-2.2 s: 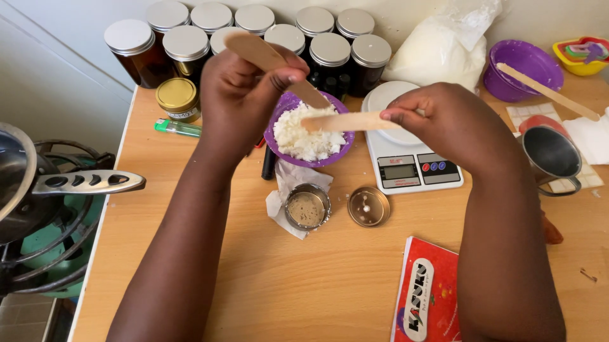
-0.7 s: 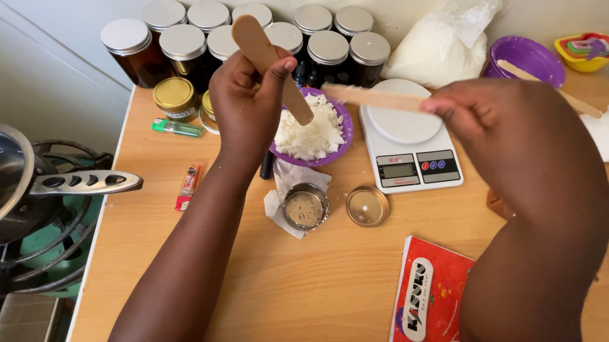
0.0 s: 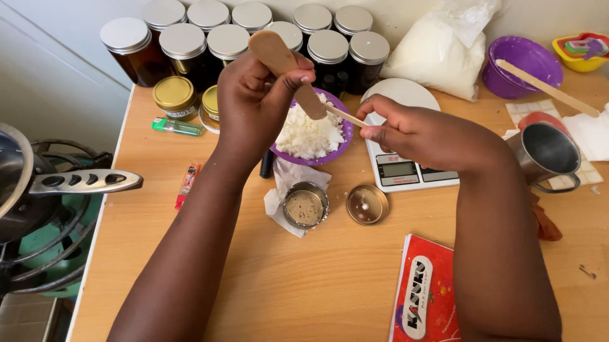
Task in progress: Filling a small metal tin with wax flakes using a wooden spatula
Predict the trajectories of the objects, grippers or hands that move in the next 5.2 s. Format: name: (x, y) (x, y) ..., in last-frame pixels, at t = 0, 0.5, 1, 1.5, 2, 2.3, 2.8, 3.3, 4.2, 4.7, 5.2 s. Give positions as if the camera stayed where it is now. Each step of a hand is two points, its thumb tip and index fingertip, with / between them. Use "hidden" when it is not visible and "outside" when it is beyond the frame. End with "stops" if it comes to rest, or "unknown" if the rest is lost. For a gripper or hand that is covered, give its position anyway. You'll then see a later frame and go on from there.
wooden spatula: (289, 75) (291, 77) (299, 84) (307, 100) (308, 101) (309, 100) (309, 100) (297, 89) (280, 74) (269, 62) (284, 72)
wooden spatula: (362, 123) (370, 128) (405, 84) (368, 120) (368, 121) (364, 119) (363, 120) (356, 118) (360, 116) (364, 115) (363, 123)
left hand: (310, 69)/(309, 72) (312, 67)/(310, 73) (322, 85)/(318, 86) (327, 96)/(328, 110) (329, 99)/(327, 110) (330, 98)/(329, 111) (334, 101)/(328, 109) (323, 92)/(315, 100) (300, 73)/(301, 85) (293, 49)/(287, 51) (301, 57)/(299, 64)
right hand: (363, 128)/(364, 132) (399, 142)/(422, 159) (447, 92)/(433, 120) (398, 116)/(404, 144) (395, 116)/(403, 143) (396, 115)/(409, 143) (395, 116)/(408, 141) (401, 115)/(403, 140) (399, 112)/(397, 134) (396, 103)/(402, 123) (372, 125)/(406, 150)

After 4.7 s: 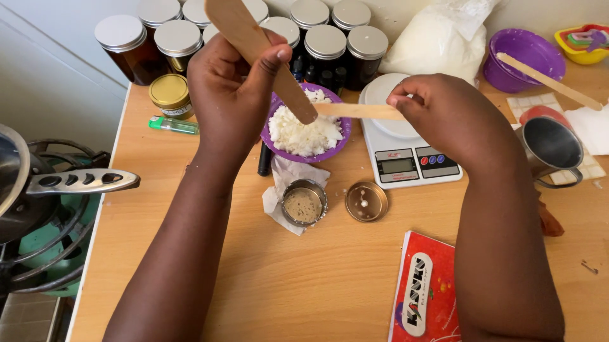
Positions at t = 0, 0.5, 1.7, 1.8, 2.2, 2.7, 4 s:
wooden spatula: (264, 57) (279, 68) (291, 85) (291, 87) (288, 83) (260, 60) (386, 134)
wooden spatula: (362, 111) (361, 118) (360, 105) (354, 106) (349, 109) (329, 110) (326, 119)
left hand: (287, 44)/(282, 46) (296, 52)/(294, 59) (318, 85)/(311, 94) (317, 86)/(312, 94) (312, 81)/(307, 89) (291, 60)/(287, 63) (313, 232)/(289, 177)
right hand: (394, 98)/(400, 119) (370, 121)/(405, 146) (392, 102)/(372, 96) (389, 104)/(371, 97) (389, 102)/(372, 97) (356, 107)/(345, 100) (409, 91)/(409, 74)

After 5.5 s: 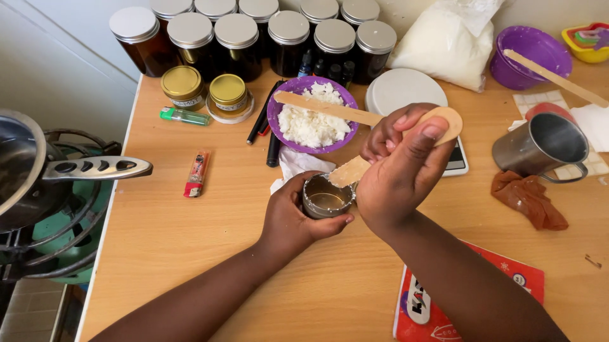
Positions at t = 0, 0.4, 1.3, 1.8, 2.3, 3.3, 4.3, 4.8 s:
wooden spatula: (392, 149) (394, 148) (374, 157) (422, 142) (420, 157) (424, 127) (404, 152) (436, 132)
small open metal tin: (328, 198) (332, 203) (341, 252) (335, 216) (337, 230) (326, 187) (330, 230) (326, 193)
left hand: (351, 218)/(329, 180) (353, 228)/(342, 193) (327, 283)/(367, 240) (337, 244)/(335, 182) (321, 255)/(341, 208) (307, 182)/(325, 165) (310, 248)/(356, 236) (314, 214)/(326, 166)
right hand: (440, 124)/(404, 130) (442, 118)/(406, 127) (432, 90)/(395, 120) (486, 106)/(432, 121) (510, 125)/(439, 140) (515, 89)/(451, 105) (498, 107)/(439, 129) (531, 91)/(458, 113)

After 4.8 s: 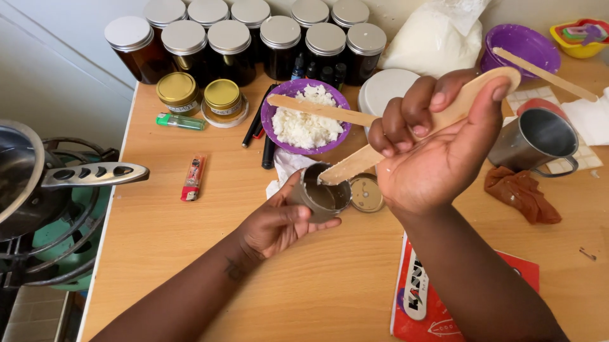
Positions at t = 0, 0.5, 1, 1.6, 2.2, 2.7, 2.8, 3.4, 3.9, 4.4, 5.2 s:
wooden spatula: (417, 129) (426, 146) (402, 155) (452, 112) (423, 120) (405, 128) (401, 129) (389, 140) (454, 113) (427, 146) (382, 148)
small open metal tin: (320, 193) (319, 195) (322, 214) (323, 196) (319, 188) (320, 189) (320, 190) (316, 183) (323, 202) (322, 210) (312, 187)
left hand: (308, 214)/(319, 167) (295, 183)/(337, 194) (303, 185)/(341, 228) (320, 228)/(314, 173) (326, 225)/(304, 168) (327, 223)/(305, 170) (326, 223)/(304, 174) (310, 209)/(307, 163) (310, 225)/(325, 179) (306, 222)/(329, 192) (299, 198)/(315, 172)
right hand: (502, 87)/(438, 110) (504, 131)/(440, 131) (500, 126)/(426, 155) (565, 76)/(497, 85) (524, 92)/(466, 101) (503, 99)/(450, 109) (500, 99)/(447, 108) (479, 89)/(437, 108) (575, 76)/(502, 86) (528, 114)/(425, 163) (437, 101)/(382, 158)

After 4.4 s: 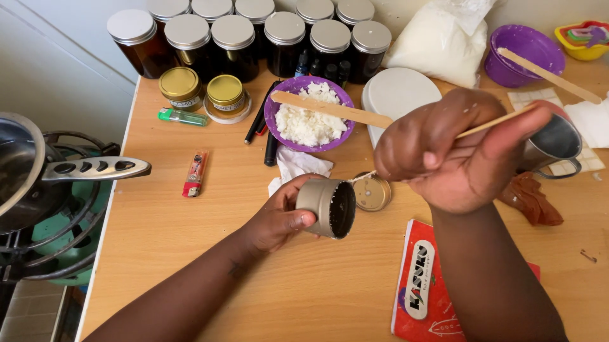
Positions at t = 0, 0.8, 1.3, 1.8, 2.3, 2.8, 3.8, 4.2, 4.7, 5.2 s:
wooden spatula: (438, 143) (391, 144) (387, 135) (416, 119) (411, 124) (417, 119) (443, 113) (434, 108) (426, 116) (405, 141)
small open metal tin: (325, 207) (315, 184) (315, 175) (308, 174) (311, 181) (307, 177) (331, 199) stops
left hand: (310, 219)/(333, 189) (303, 195)/(318, 169) (311, 197)/(312, 156) (300, 186)/(307, 159) (308, 195)/(306, 169) (304, 183)/(308, 163) (332, 235)/(326, 172) (332, 233)/(331, 168) (334, 236)/(336, 170) (333, 231)/(340, 172)
right hand: (544, 111)/(434, 161) (450, 98)/(391, 155) (458, 64)/(401, 110) (505, 56)/(437, 92) (498, 57)/(437, 93) (509, 53)/(445, 88) (556, 67)/(489, 82) (529, 39)/(453, 79) (509, 55)/(433, 98) (478, 91)/(404, 149)

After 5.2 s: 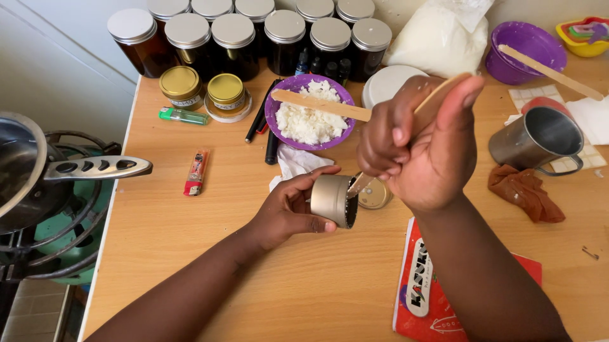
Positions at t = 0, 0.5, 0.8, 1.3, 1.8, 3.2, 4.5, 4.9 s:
wooden spatula: (404, 138) (381, 188) (434, 106) (398, 124) (371, 141) (416, 134) (417, 144) (410, 176)
small open metal tin: (334, 200) (329, 198) (324, 186) (309, 190) (295, 183) (310, 189) (317, 194) (322, 199)
left hand: (334, 229)/(340, 170) (331, 208)/(340, 186) (330, 219)/(315, 162) (325, 202)/(286, 192) (318, 188)/(270, 194) (318, 195)/(291, 192) (331, 207)/(296, 190) (334, 215)/(305, 191)
right hand: (477, 86)/(404, 146) (424, 162)/(381, 211) (533, 38)/(455, 75) (453, 62)/(427, 79) (418, 90)/(403, 96) (451, 99)/(426, 109) (471, 133)/(425, 143) (459, 190)/(398, 189)

